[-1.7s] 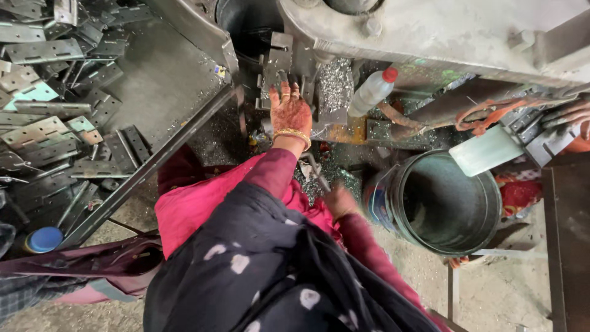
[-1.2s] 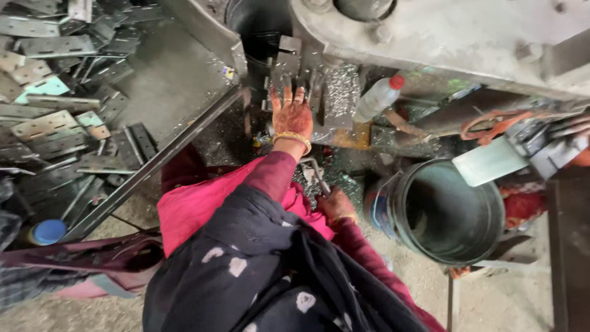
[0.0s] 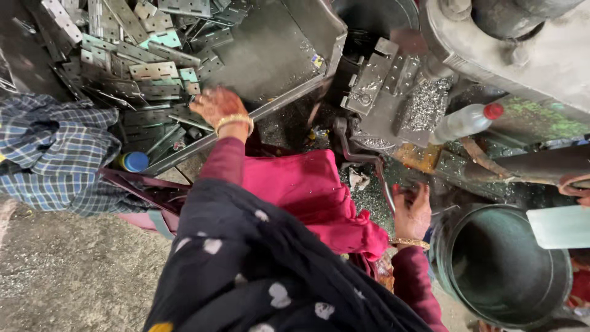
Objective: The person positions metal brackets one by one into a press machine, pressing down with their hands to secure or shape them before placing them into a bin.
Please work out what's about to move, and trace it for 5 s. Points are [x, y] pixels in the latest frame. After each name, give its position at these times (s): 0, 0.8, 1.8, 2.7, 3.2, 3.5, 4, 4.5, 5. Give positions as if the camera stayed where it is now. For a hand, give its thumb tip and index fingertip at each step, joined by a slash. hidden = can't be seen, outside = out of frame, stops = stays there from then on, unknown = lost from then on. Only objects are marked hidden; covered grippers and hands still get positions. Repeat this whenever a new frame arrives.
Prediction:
bent metal lever handle: [380, 171] [380, 172] [374, 177] [373, 171] [372, 175] [362, 185] [369, 183] [373, 182] [371, 173]
steel hinge with holes: [210, 100] [384, 110] [376, 82] [384, 121] [382, 110] [375, 94] [381, 86] [378, 76] hidden
left hand: [225, 96]/[214, 88] [371, 136]/[369, 127] [379, 113]/[378, 107] [362, 143]/[368, 127] [371, 128]/[371, 121] [367, 122]/[367, 112] [383, 110]/[385, 97] [375, 108]/[375, 103] [294, 79]/[292, 75]
right hand: [396, 191]/[414, 183] [379, 191]/[396, 187] [363, 209]/[375, 208] [383, 190]/[405, 182] [371, 191]/[388, 188] [358, 202]/[371, 205] [358, 205]/[369, 206] [362, 205]/[376, 204] [363, 205]/[375, 207]

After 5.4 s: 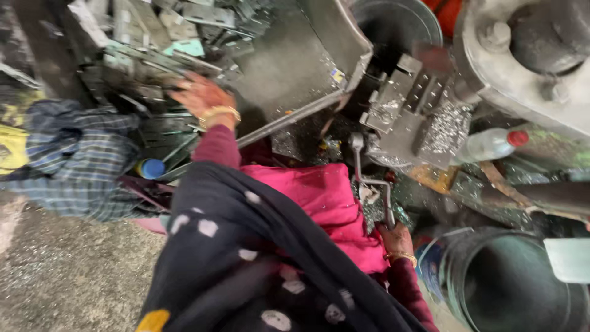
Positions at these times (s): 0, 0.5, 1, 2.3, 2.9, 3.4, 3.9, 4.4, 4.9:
bent metal lever handle: [387, 196] [386, 192] [393, 192] [392, 193] [389, 200] [395, 196] [394, 193] [398, 202] [397, 197]
steel hinge with holes: hidden [266, 93] [291, 96] [403, 120] [404, 108] [399, 100] [401, 132] [415, 122] [406, 117]
left hand: [223, 89]/[187, 69] [236, 78]/[234, 56] [271, 94]/[270, 79] [399, 143]/[395, 135] [405, 131]/[405, 121] [405, 128]/[405, 120] [391, 159]/[398, 142] [409, 145]/[406, 144] [405, 141]/[401, 130]
right hand: [378, 225]/[389, 230] [378, 222]/[388, 224] [389, 223]/[395, 223] [385, 217]/[399, 218] [379, 225]/[393, 226] [381, 225]/[393, 226] [392, 220]/[414, 213] [392, 217]/[407, 212] [389, 215]/[409, 214]

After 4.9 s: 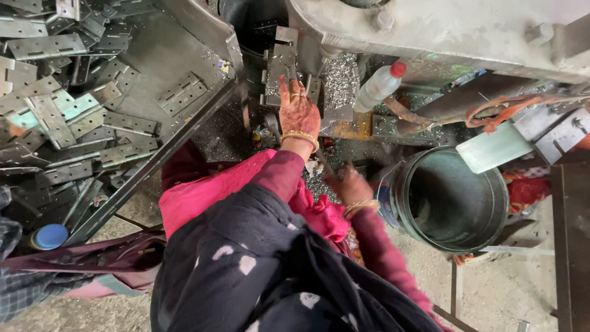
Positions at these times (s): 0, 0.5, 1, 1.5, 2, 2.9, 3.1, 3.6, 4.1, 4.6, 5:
steel hinge with holes: [297, 86] [289, 79] [287, 76] [291, 60] hidden hidden hidden hidden hidden hidden hidden
steel hinge with holes: [181, 94] [181, 94] [181, 94] [181, 94] [176, 96] [308, 119] [312, 110] [295, 89] [291, 83] [291, 81] [291, 62]
left hand: [307, 109]/[301, 100] [300, 104]/[304, 91] [301, 99]/[302, 92] [306, 91]/[302, 84] [188, 96]/[176, 85] [320, 142]/[319, 133] [317, 142]/[322, 133] [310, 116]/[308, 104] [305, 111]/[301, 98] [302, 105]/[299, 97] [308, 94]/[304, 89]
right hand: [322, 182]/[340, 173] [319, 188]/[333, 185] [322, 191]/[335, 188] [325, 193]/[339, 186] [324, 196]/[336, 193] [325, 193]/[342, 181] [324, 193]/[342, 182] [321, 191]/[337, 190] [323, 190]/[341, 183] [322, 195]/[338, 189] [325, 194]/[339, 189]

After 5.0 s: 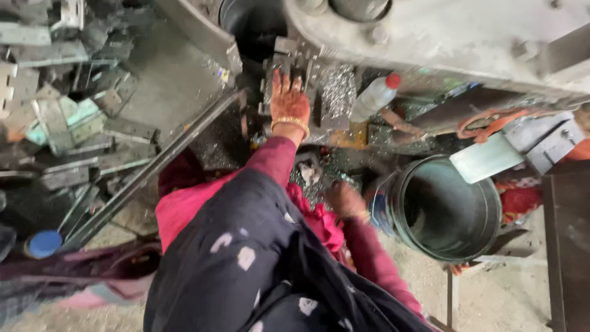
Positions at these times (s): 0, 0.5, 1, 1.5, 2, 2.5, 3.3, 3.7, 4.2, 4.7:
bent metal lever handle: [320, 168] [317, 176] [314, 169] [316, 167] [315, 175] [318, 173] [319, 167] [317, 172] [343, 162] [324, 167]
steel hinge with holes: [288, 70] [290, 67] [303, 97] [289, 101] [284, 86] [284, 80] hidden hidden hidden hidden
steel hinge with holes: [130, 126] [130, 126] [130, 126] [130, 126] [130, 126] [130, 126] [129, 123] [156, 118] [279, 149] [300, 104]
left hand: [303, 102]/[299, 97] [305, 88]/[301, 81] [310, 122]/[314, 111] [297, 125]/[294, 119] [298, 108]/[297, 100] [301, 100]/[297, 89] [128, 130]/[134, 114] [172, 126]/[172, 112] [272, 138]/[270, 129] [304, 132]/[301, 126]
right hand: [320, 200]/[334, 195] [315, 199]/[327, 197] [313, 189]/[331, 174] [316, 190]/[336, 180] [316, 197]/[331, 195] [314, 197]/[330, 193] [317, 198]/[333, 194] [319, 186]/[338, 172] [294, 156]/[289, 148] [329, 192]/[343, 181]

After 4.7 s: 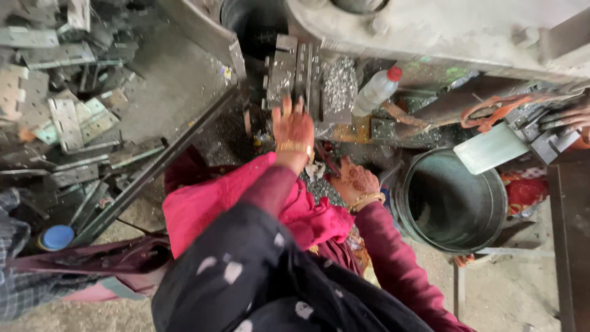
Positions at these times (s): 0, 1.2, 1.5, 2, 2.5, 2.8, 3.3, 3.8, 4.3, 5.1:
bent metal lever handle: [325, 157] [322, 165] [322, 155] [324, 171] [323, 164] stops
steel hinge with holes: [301, 94] [290, 83] [284, 69] [293, 69] [289, 59] [309, 118] [293, 103] [289, 83] [282, 74] [281, 59]
left hand: [305, 122]/[302, 117] [303, 108]/[299, 103] [300, 103]/[298, 102] [308, 92]/[308, 81] [306, 92]/[305, 81] [311, 128]/[315, 117] [299, 124]/[300, 117] [300, 111]/[296, 101] [302, 98]/[302, 93] [305, 88]/[304, 80]
right hand: [330, 182]/[345, 171] [320, 189]/[336, 186] [323, 191]/[337, 188] [323, 191]/[336, 188] [321, 191]/[339, 182] [318, 185]/[339, 169] [318, 187]/[341, 175] [318, 186]/[333, 185] [322, 191]/[334, 188] [323, 184]/[339, 178]

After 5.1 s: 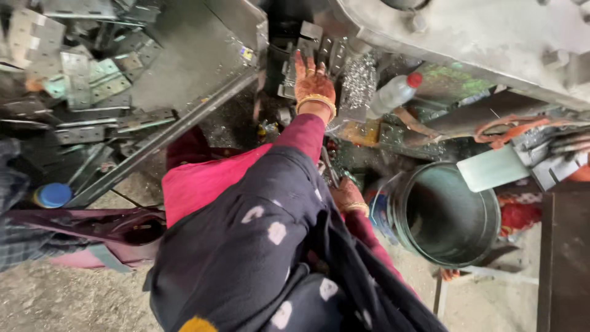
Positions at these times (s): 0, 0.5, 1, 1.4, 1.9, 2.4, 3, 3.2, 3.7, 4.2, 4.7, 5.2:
bent metal lever handle: [328, 166] [329, 164] [327, 166] [327, 166] [345, 165] [341, 159] [337, 166] [336, 167] [337, 178] [339, 168] [337, 162] [331, 170]
steel hinge with holes: [147, 121] [147, 121] [181, 106] [310, 138] [320, 99] [315, 73] [318, 70] [319, 65] [321, 68] [331, 95] [312, 91] [311, 76]
left hand: [326, 90]/[325, 81] [277, 82]/[275, 85] [190, 121]/[189, 102] [304, 127]/[299, 116] [324, 121]/[324, 109] [327, 101]/[323, 97] [331, 96]/[331, 84] [333, 86]/[328, 79] [334, 90]/[334, 80] [333, 126]/[339, 117] [316, 119]/[314, 114] [322, 105]/[319, 100]
right hand: [327, 188]/[343, 184] [329, 189]/[340, 188] [268, 163]/[282, 137] [320, 147]/[317, 131] [338, 187]/[355, 178] [335, 193]/[350, 186] [330, 190]/[348, 184] [332, 191]/[347, 185] [329, 197]/[341, 193] [346, 174]/[373, 159] [334, 179]/[352, 167] [327, 193]/[337, 193]

